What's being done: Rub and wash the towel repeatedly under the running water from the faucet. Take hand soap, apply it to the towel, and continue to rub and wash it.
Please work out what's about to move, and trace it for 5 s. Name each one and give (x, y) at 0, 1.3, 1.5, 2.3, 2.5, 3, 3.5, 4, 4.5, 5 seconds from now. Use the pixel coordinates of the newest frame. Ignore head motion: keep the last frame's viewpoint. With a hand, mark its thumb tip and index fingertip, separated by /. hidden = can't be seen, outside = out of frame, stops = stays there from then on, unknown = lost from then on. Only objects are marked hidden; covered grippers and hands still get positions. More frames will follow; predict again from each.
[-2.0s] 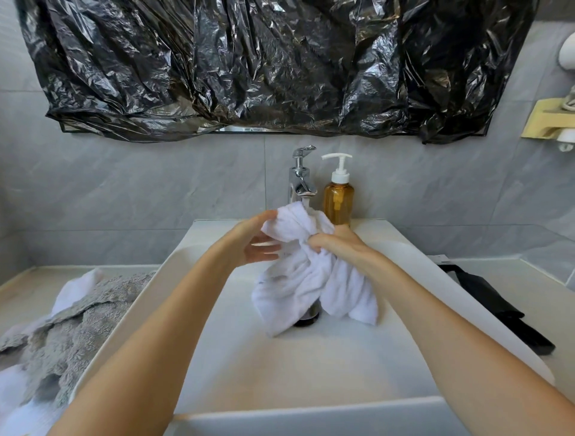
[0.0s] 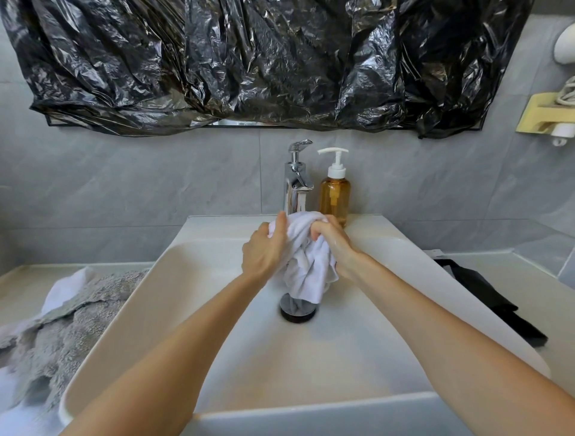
white towel: (304, 254) (310, 286) (310, 285) (305, 293) stops
amber soap pump bottle: (335, 192) (335, 192) (335, 192) (356, 194) (375, 203) (366, 236) (364, 244) (361, 245) (358, 246) (355, 240)
left hand: (278, 211)/(278, 228) (311, 248)/(294, 240) (316, 271)/(300, 245) (314, 262)/(300, 253) (327, 219)/(317, 236) (312, 212)/(339, 194) (307, 226)/(328, 213) (303, 228)/(325, 214) (307, 235)/(328, 219) (301, 225)/(327, 210)
right hand: (311, 230)/(309, 223) (331, 225)/(324, 220) (333, 200)/(354, 189) (334, 192)/(362, 182) (348, 205)/(378, 184) (354, 258)/(371, 226) (353, 266)/(368, 228) (350, 267)/(363, 228) (347, 267)/(358, 231) (346, 259)/(357, 225)

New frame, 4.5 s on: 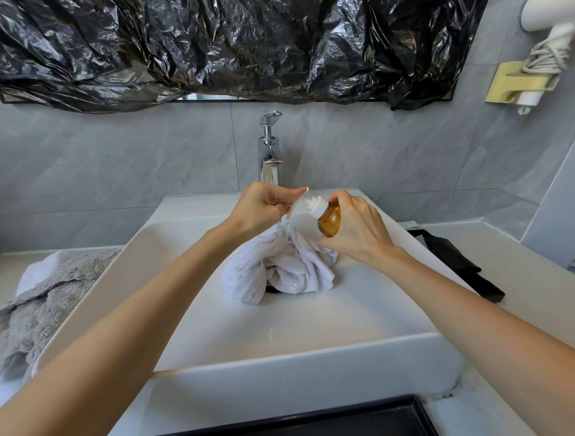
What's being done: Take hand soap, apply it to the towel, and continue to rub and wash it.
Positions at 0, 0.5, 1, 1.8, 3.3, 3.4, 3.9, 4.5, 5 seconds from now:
white towel: (279, 262) (279, 262) (279, 262) (279, 262) (280, 271) (285, 267) (278, 269) (276, 269) (264, 259)
amber soap pump bottle: (329, 216) (326, 209) (348, 171) (312, 169) (308, 164) stops
left hand: (280, 207)/(300, 191) (273, 197)/(298, 181) (276, 166)/(291, 149) (279, 196)/(288, 194) (266, 202)/(281, 222) (281, 203)/(292, 224) (277, 220)/(279, 230) (273, 213)/(275, 231) (263, 185)/(265, 202)
right hand: (320, 238)/(331, 202) (318, 229)/(329, 196) (322, 175)/(351, 150) (293, 164)/(322, 154) (288, 203)/(280, 219) (295, 204)/(288, 217) (289, 200)/(287, 214) (293, 144)/(274, 121) (271, 213)/(261, 235)

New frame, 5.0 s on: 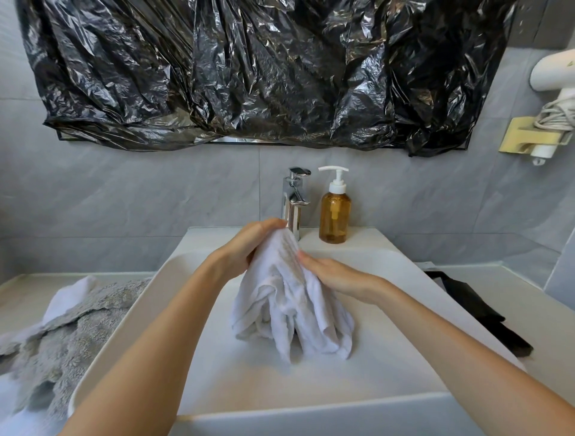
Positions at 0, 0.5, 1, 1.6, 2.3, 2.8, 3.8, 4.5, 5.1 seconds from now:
white towel: (289, 299) (282, 309) (284, 314) (298, 287) (302, 281) (310, 295) (304, 288) (306, 287) (290, 272)
left hand: (290, 225)/(290, 241) (279, 240)/(278, 247) (273, 240)/(279, 249) (286, 225)/(298, 243) (282, 220)/(289, 233) (301, 231)/(305, 241) (278, 214)/(291, 233) (317, 218)/(303, 234) (268, 204)/(265, 213)
right hand: (296, 252)/(285, 272) (281, 230)/(271, 252) (285, 239)/(274, 254) (320, 223)/(325, 241) (306, 210)/(310, 223) (335, 221)/(325, 237) (318, 214)/(317, 231) (318, 213)/(310, 231) (305, 230)/(309, 235)

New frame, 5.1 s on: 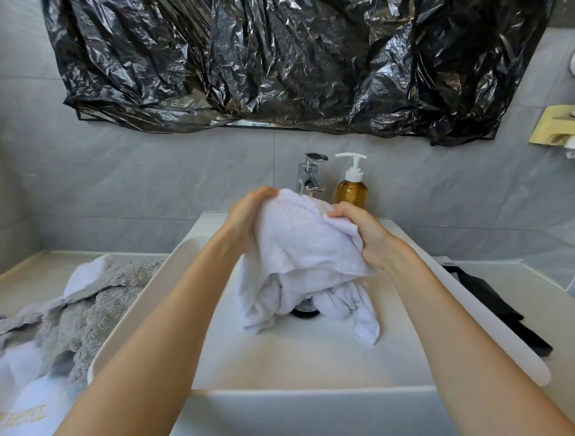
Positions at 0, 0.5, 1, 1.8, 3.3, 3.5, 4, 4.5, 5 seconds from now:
white towel: (304, 258) (315, 292) (316, 293) (316, 298) (308, 270) (314, 265) (313, 272) (310, 292) (322, 285)
left hand: (282, 189)/(279, 199) (309, 233)/(317, 240) (311, 236)/(319, 241) (307, 243)/(314, 245) (303, 196)/(305, 218) (303, 203)/(317, 236) (288, 192)/(301, 207) (285, 214)/(294, 225) (307, 211)/(315, 228)
right hand: (320, 217)/(324, 222) (321, 218)/(313, 230) (322, 225)/(315, 236) (323, 227)/(313, 242) (333, 195)/(334, 211) (347, 182)/(342, 193) (321, 188)/(319, 212) (312, 211)/(314, 232) (340, 215)/(337, 237)

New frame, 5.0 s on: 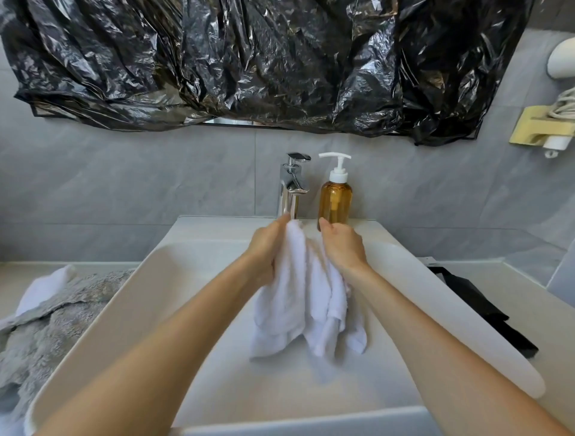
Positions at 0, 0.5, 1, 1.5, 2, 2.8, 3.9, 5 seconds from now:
white towel: (307, 292) (307, 271) (312, 248) (316, 311) (300, 303) (297, 309) (325, 282) (299, 289)
left hand: (290, 215)/(299, 232) (296, 200)/(306, 220) (274, 179)/(284, 201) (298, 234)/(308, 246) (263, 209)/(283, 224) (262, 214)/(273, 230) (318, 205)/(332, 239) (279, 233)/(267, 241)
right hand: (326, 218)/(322, 241) (315, 172)/(313, 190) (357, 163)/(335, 183) (329, 208)/(316, 235) (288, 209)/(284, 234) (290, 208)/(282, 230) (335, 158)/(332, 186) (324, 197)/(317, 205)

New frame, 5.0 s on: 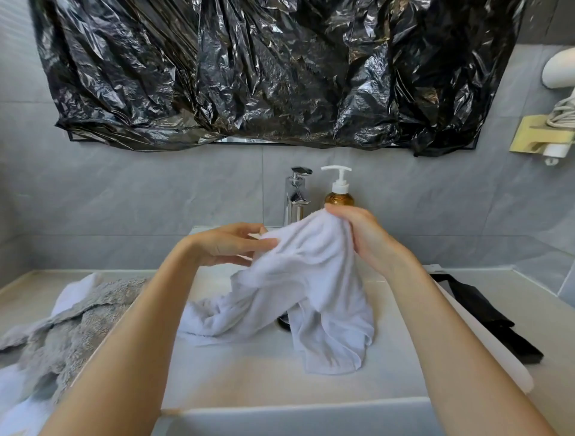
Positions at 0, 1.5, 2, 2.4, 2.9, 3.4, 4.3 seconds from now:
white towel: (301, 292) (307, 313) (306, 313) (306, 316) (307, 315) stops
amber soap pump bottle: (340, 198) (333, 208) (360, 211) (346, 249) (345, 254) (347, 258) (355, 250)
left hand: (282, 241)/(272, 248) (310, 245)/(311, 257) (301, 251)/(306, 242) (298, 221)/(313, 251) (303, 243)/(318, 246) (303, 235)/(327, 238) (310, 229)/(330, 246)
right hand: (323, 207)/(318, 215) (317, 214)/(354, 185) (347, 225)/(370, 192) (345, 270)/(345, 234) (344, 275)/(344, 238) (343, 276)/(343, 240) (342, 265)/(347, 232)

